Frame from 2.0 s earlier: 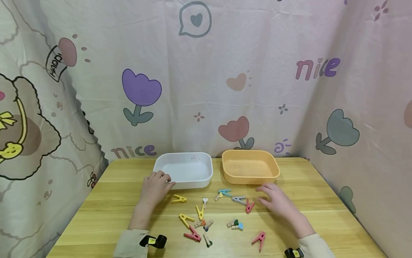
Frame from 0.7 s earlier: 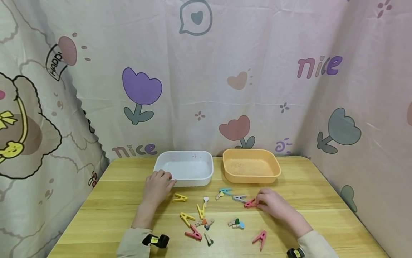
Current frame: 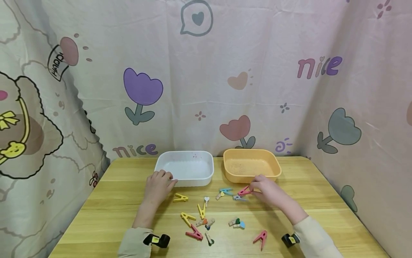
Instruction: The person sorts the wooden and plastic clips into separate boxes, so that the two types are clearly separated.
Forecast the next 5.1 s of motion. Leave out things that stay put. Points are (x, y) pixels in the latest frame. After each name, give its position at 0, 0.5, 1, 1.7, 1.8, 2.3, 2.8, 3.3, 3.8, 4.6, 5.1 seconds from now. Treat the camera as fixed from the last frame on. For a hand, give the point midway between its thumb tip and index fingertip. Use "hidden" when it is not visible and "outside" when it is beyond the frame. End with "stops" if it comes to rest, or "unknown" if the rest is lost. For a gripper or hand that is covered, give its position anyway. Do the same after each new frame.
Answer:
red plastic clothespin: (245, 191) (236, 180) (223, 171) (207, 159) (205, 158) (202, 155) (200, 161) (200, 167) stops
right hand: (248, 195) (238, 183) (225, 174) (208, 161) (207, 160) (202, 159) (200, 158) (202, 157) (208, 159) (224, 169) (235, 182)

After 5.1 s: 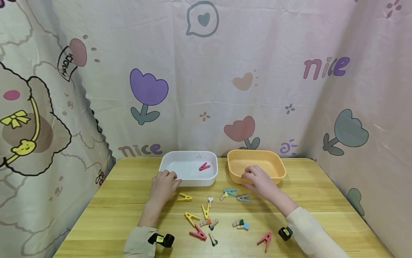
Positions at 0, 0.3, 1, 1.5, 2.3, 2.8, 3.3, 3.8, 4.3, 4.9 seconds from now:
gray plastic clothespin: (243, 198) (243, 198) (243, 199) (243, 198) (237, 187) (227, 177) (215, 169) (207, 159) (199, 152) (195, 154)
right hand: (239, 183) (242, 193) (245, 204) (245, 203) (238, 190) (228, 179) (216, 170) (207, 161) (199, 155) (195, 157)

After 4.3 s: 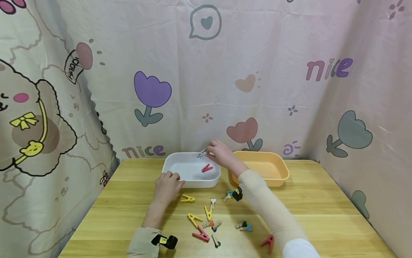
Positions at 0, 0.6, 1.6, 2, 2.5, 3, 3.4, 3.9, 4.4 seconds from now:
gray plastic clothespin: (202, 153) (198, 155) (196, 168) stops
right hand: (202, 156) (197, 158) (196, 156) (202, 155) (211, 158) (220, 166) (225, 179) (231, 192) (234, 200)

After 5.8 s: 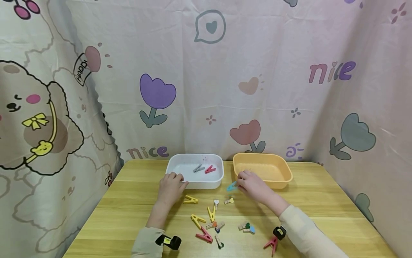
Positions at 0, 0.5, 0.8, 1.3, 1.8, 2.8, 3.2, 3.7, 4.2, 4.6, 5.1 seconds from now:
light blue plastic clothespin: (232, 186) (228, 176) (224, 171) (212, 167) (203, 163) (192, 159) (190, 159) (187, 171) stops
right hand: (234, 189) (231, 177) (227, 172) (216, 168) (204, 164) (192, 160) (190, 159) (185, 160) (187, 160) (191, 160) (198, 164)

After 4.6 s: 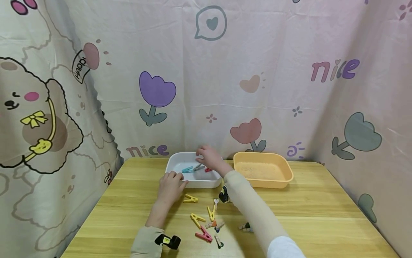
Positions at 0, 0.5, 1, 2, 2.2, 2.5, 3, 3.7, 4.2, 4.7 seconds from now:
yellow plastic clothespin: (212, 212) (212, 212) (212, 212) (212, 212) (212, 212) (212, 212) (210, 213) (206, 211) (208, 200) (209, 184)
right hand: (191, 159) (198, 163) (206, 170) (208, 199) (208, 205) (208, 209) (207, 211) (205, 212) (208, 201) (209, 185)

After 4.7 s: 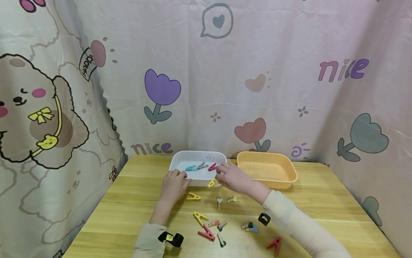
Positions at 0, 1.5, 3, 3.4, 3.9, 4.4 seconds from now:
yellow plastic clothespin: (213, 182) (195, 152) (188, 165) stops
right hand: (213, 183) (195, 154) (185, 154) (184, 156) (186, 161) (190, 171)

